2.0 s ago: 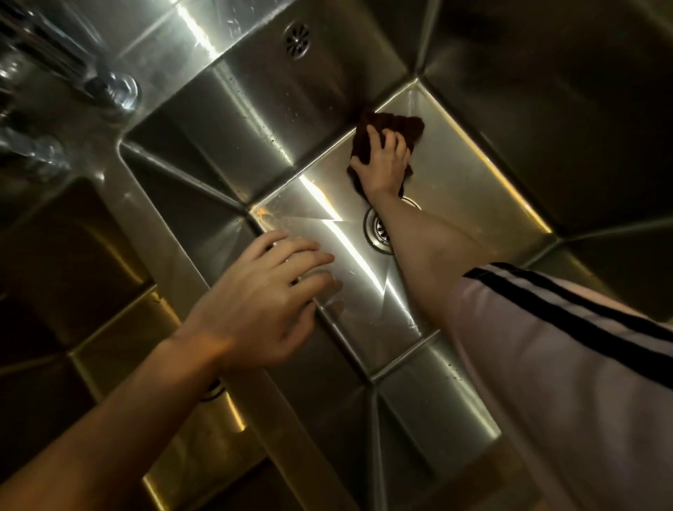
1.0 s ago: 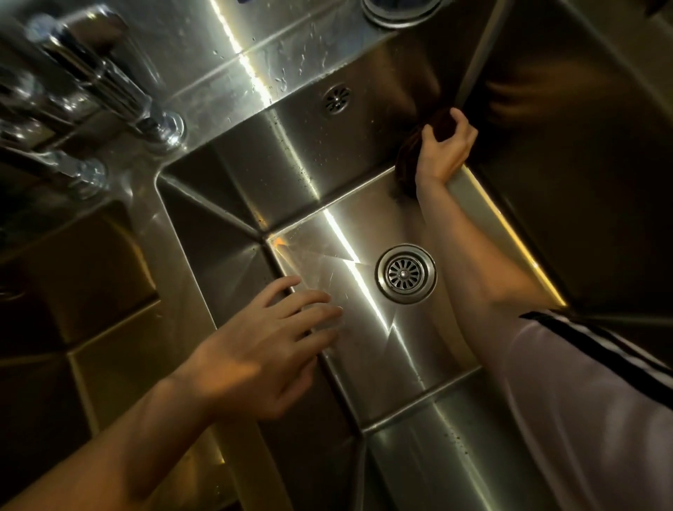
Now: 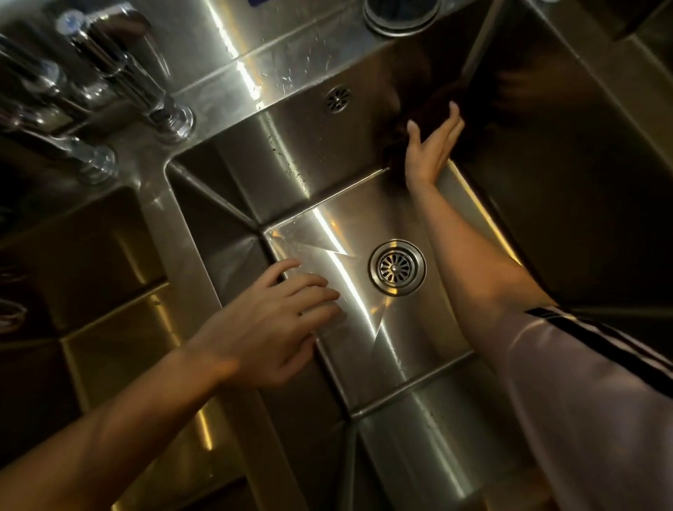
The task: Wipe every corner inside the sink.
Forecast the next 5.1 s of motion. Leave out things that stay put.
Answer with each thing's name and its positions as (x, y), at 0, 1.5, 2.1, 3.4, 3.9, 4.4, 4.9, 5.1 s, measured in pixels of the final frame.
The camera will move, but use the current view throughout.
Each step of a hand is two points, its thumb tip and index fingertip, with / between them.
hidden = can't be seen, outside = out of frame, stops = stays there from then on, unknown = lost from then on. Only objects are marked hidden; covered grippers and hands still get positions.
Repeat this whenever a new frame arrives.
dark brown cleaning cloth: (421, 132) (392, 152) (389, 143) (360, 168) (329, 127) (350, 187) (318, 154) (299, 139)
right hand: (410, 123)/(447, 112) (384, 146)/(413, 128) (387, 133)/(415, 120) (352, 165)/(378, 153) (311, 136)/(348, 119) (340, 187)/(363, 174) (310, 150)/(339, 136) (284, 137)/(321, 122)

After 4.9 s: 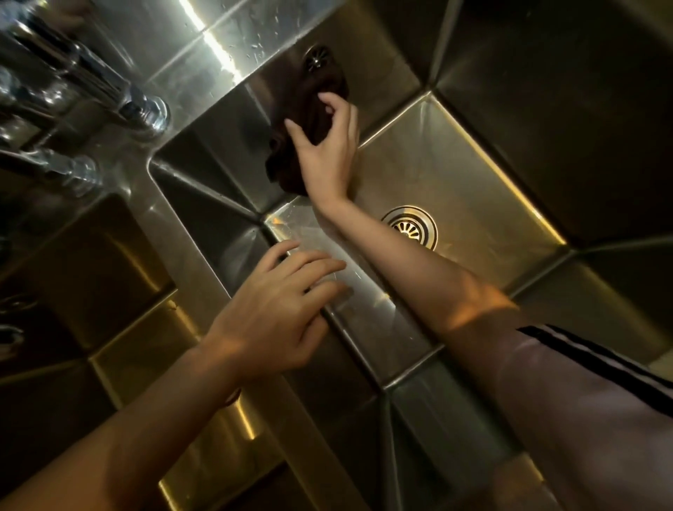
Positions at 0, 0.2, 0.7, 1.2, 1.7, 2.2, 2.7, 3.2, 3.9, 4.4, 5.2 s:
dark brown cleaning cloth: (305, 126) (282, 113) (317, 171) (300, 171) (262, 145) (309, 185) (223, 153) (274, 193) (267, 204) (198, 193) (291, 239)
left hand: (322, 312)/(341, 286) (320, 309)/(338, 289) (323, 310)/(337, 291) (325, 310)/(338, 291) (322, 313)/(339, 288) (325, 313)/(336, 292) (307, 314)/(315, 301) (298, 327)/(310, 305) (309, 329)/(305, 302) (325, 345)/(306, 315) (319, 342)/(317, 322)
right hand: (296, 124)/(324, 103) (266, 113)/(302, 90) (302, 177)/(325, 158) (285, 170)/(309, 153) (242, 156)/(277, 135) (295, 188)/(317, 173) (211, 161)/(242, 137) (259, 209)/(275, 192) (262, 219)/(269, 196) (214, 212)/(182, 172) (282, 245)/(267, 222)

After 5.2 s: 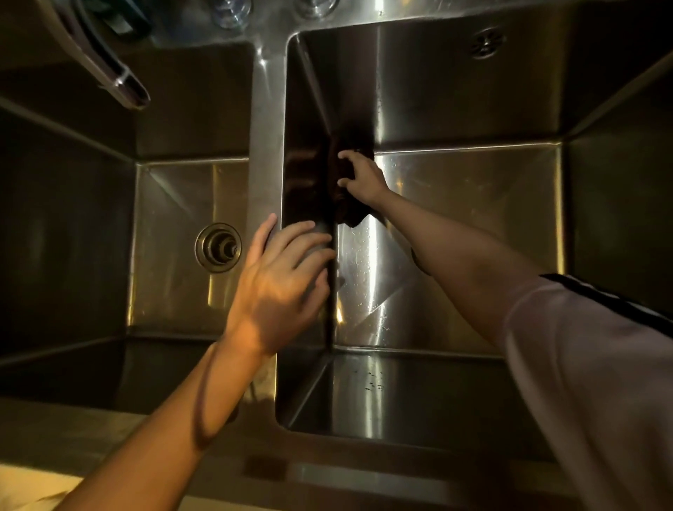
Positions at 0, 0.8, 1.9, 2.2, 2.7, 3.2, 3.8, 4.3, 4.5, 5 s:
dark brown cleaning cloth: (349, 184) (327, 161) (321, 180) (339, 206) (324, 209) (325, 229) (333, 232) (309, 259) (320, 265) (326, 274)
left hand: (322, 268)/(330, 254) (326, 275)/(333, 261) (327, 275)/(329, 265) (331, 274)/(330, 268) (312, 274)/(315, 269) (310, 371)/(304, 351) (313, 378)/(307, 346) (299, 383)/(296, 353) (277, 389)/(274, 360) (285, 401)/(285, 370)
right hand: (339, 183)/(341, 156) (326, 165)/(325, 128) (318, 184)/(318, 144) (339, 213)/(336, 185) (323, 214)/(318, 177) (329, 238)/(324, 204) (338, 236)/(333, 209) (311, 274)/(308, 234) (327, 278)/(322, 248) (339, 279)/(333, 256)

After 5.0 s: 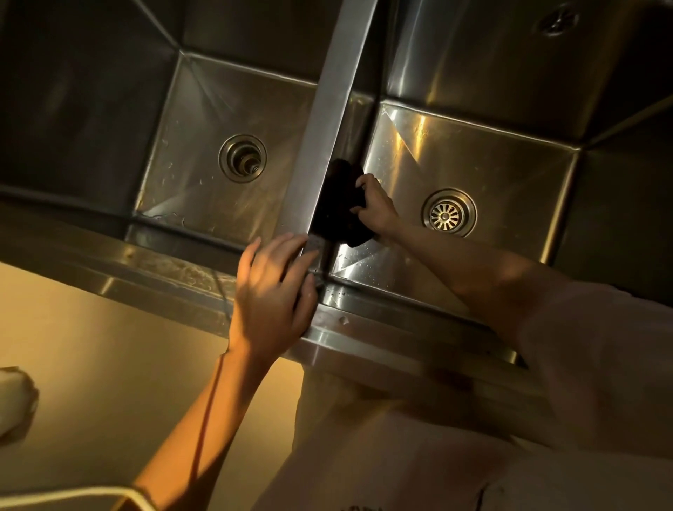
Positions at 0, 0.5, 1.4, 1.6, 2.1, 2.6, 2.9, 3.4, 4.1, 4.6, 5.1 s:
dark brown cleaning cloth: (345, 204) (338, 218) (341, 239) (333, 248) (330, 257) (335, 259) (329, 263) (364, 284) (363, 290) (363, 289) (376, 285)
left hand: (308, 270)/(310, 251) (305, 269)/(302, 246) (301, 269)/(302, 239) (313, 272)/(304, 238) (314, 276)/(303, 244) (306, 274)/(304, 255) (314, 274)/(299, 240) (320, 285)/(296, 239) (318, 284)/(297, 245) (321, 287)/(301, 247) (317, 281)/(307, 260)
right hand: (355, 213)/(356, 190) (330, 227)/(343, 193) (340, 247)/(344, 224) (327, 257)/(337, 226) (332, 274)/(339, 244) (338, 272)/(341, 246) (338, 282)/(331, 248) (371, 286)/(341, 267) (368, 285)/(331, 273) (373, 286)/(334, 275) (382, 285)/(348, 278)

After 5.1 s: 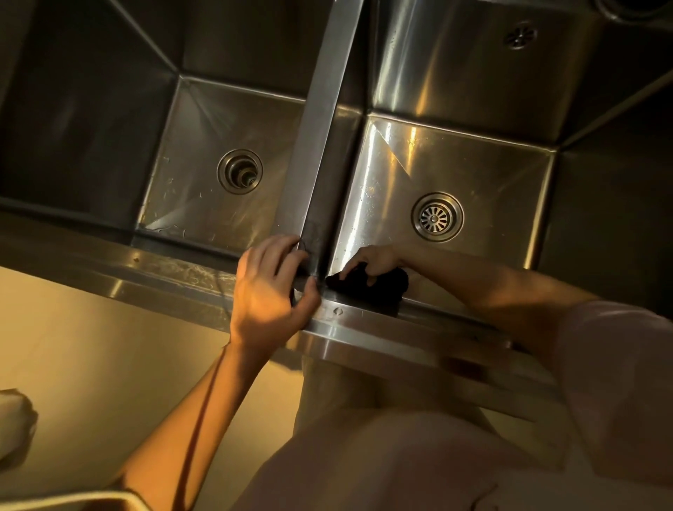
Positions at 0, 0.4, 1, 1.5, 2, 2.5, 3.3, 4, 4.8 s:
dark brown cleaning cloth: (370, 284) (398, 294) (409, 297) (462, 311) (450, 306) (477, 317) (466, 313) (497, 320) (578, 340)
left hand: (311, 275)/(302, 257) (317, 279)/(307, 259) (317, 278)/(312, 264) (363, 289)/(356, 269) (387, 299)/(385, 282) (387, 296)/(380, 281) (386, 295)/(377, 282) (438, 306)/(427, 292) (442, 314)/(429, 301)
right hand: (375, 284)/(344, 279) (411, 296)/(366, 286) (412, 294)/(382, 288) (467, 316)/(423, 302) (451, 304)/(421, 295) (487, 317)/(439, 307) (478, 307)/(441, 305) (511, 315)/(467, 313) (585, 340)/(536, 333)

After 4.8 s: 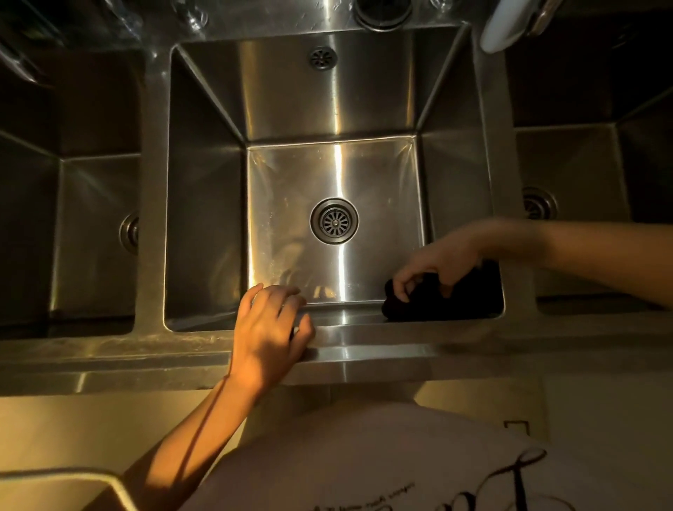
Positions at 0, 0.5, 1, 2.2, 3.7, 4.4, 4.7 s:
dark brown cleaning cloth: (440, 296) (392, 297) (440, 295) (329, 197) (364, 161) (400, 151) (417, 125)
left hand: (305, 311)/(298, 303) (302, 307)/(297, 303) (302, 309)/(297, 307) (234, 152)/(238, 142) (224, 164)/(245, 153) (226, 161)/(246, 150) (229, 164)/(242, 158)
right hand: (446, 294)/(406, 301) (386, 300)/(382, 298) (437, 293)/(414, 303) (337, 205)/(357, 179) (376, 159)/(393, 176) (406, 145)/(416, 168) (416, 113)/(431, 136)

